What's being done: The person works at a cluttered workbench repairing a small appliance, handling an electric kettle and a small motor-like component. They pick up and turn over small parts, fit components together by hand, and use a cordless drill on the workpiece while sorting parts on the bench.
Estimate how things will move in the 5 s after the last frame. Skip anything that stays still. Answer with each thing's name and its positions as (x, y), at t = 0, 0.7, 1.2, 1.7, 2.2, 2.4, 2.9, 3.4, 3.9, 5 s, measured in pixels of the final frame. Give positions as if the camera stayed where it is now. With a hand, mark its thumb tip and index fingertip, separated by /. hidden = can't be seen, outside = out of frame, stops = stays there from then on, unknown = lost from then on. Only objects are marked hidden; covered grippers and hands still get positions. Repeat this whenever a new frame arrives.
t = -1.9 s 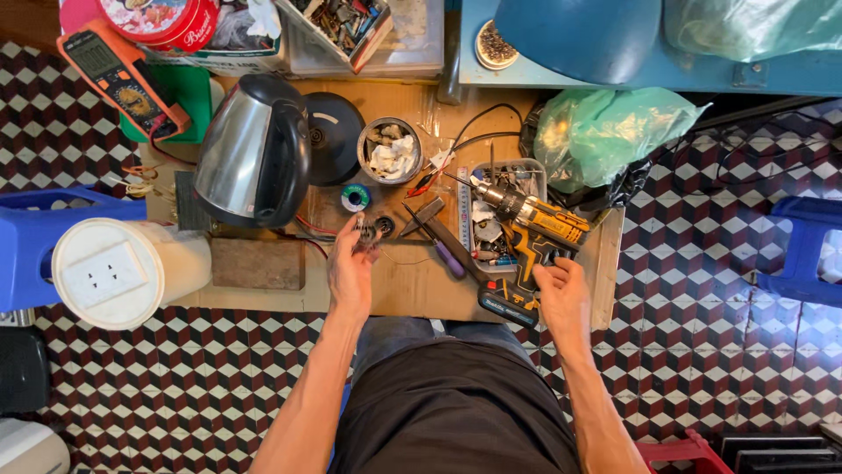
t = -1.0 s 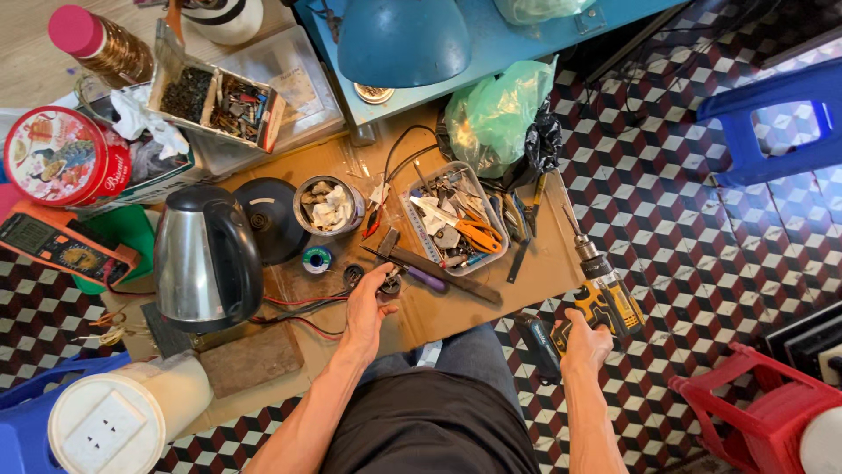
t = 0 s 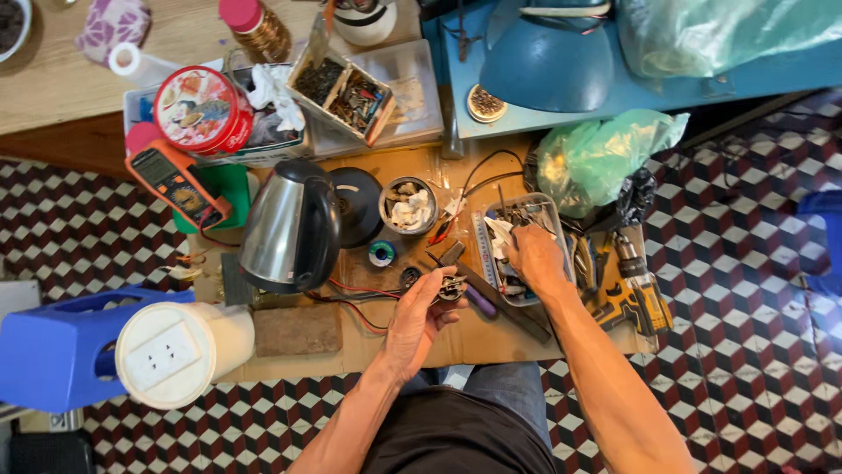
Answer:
small round black kettle connector: (451, 286) (479, 183) (475, 161) (477, 152) (478, 156) (478, 161) (481, 170) (481, 170) (484, 176) (482, 178)
orange-handled knife: (507, 233) (568, 210) (537, 197) (526, 197) (520, 198) (523, 202) (528, 210) (523, 210) (521, 214) (517, 217)
left hand: (433, 276)/(454, 269) (454, 178)/(480, 176) (453, 145)/(480, 153) (460, 133)/(488, 144) (455, 141)/(483, 142) (456, 145)/(486, 141) (457, 151)/(491, 148) (462, 152)/(492, 143) (466, 161)/(496, 154) (467, 166)/(490, 161)
right hand: (496, 235)/(509, 228) (570, 219)/(570, 211) (536, 201)/(532, 176) (530, 193)/(522, 168) (523, 194)/(518, 168) (521, 200)/(521, 167) (526, 207)/(528, 177) (519, 209)/(525, 177) (518, 211)/(520, 193) (518, 215)/(512, 206)

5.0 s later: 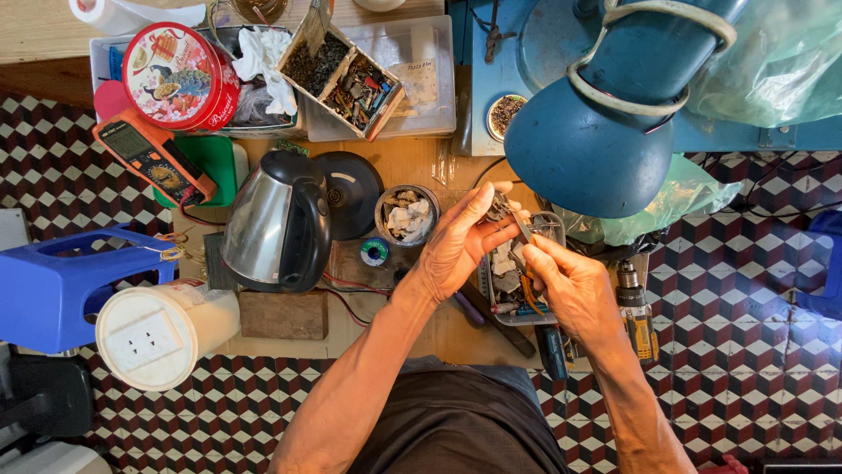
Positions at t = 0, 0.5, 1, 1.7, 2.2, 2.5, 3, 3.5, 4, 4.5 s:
small round black kettle connector: (496, 207) (495, 208) (499, 214) (497, 218) (495, 220) (492, 223) (496, 228) (504, 228) stops
orange-handled knife: (526, 237) (525, 240) (529, 244) (528, 248) (529, 245) (527, 245) (564, 283) (550, 279) stops
left hand: (481, 193)/(507, 186) (482, 192)/(499, 193) (493, 200)/(504, 197) (485, 207)/(503, 199) (485, 208)/(503, 201) (487, 206)/(502, 207) (491, 210)/(507, 210) (494, 213)/(509, 209) stops
right hand: (529, 251)/(524, 234) (529, 248)/(530, 233) (528, 247)/(532, 257) (530, 250)/(527, 265) (534, 248)/(523, 274) (531, 247)/(520, 276) (544, 241)/(532, 240) (537, 229)/(521, 233) (539, 231)/(526, 239) (542, 228)/(530, 233)

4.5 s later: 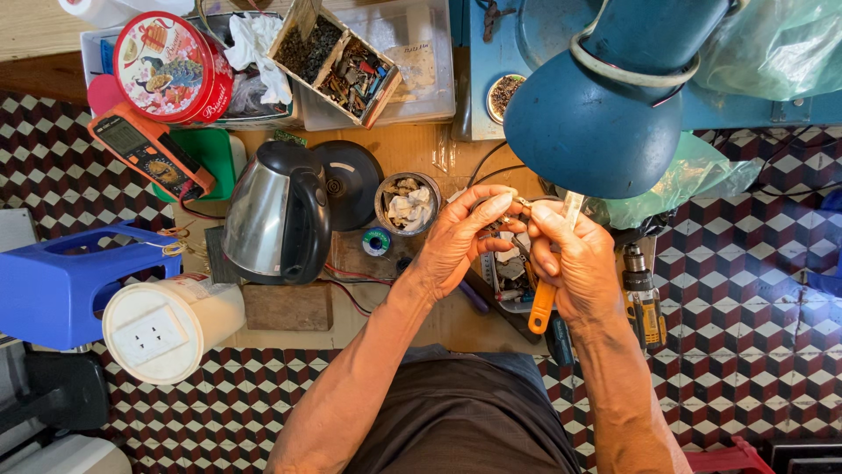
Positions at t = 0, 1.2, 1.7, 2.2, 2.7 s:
small round black kettle connector: (507, 212) (356, 285) (368, 272) (467, 225) (506, 205)
orange-handled knife: (554, 263) (469, 277) (473, 285) (538, 292) (556, 259)
thin dark metal tool: hidden (432, 255) (435, 257) (507, 242) (526, 208)
left hand: (496, 201)/(509, 193) (345, 279)/(363, 261) (350, 271)/(364, 257) (446, 222)/(472, 200) (487, 199)/(511, 180)
right hand: (546, 210)/(534, 215) (439, 252)/(438, 258) (451, 265)/(450, 262) (525, 257)/(515, 250) (539, 210)/(531, 209)

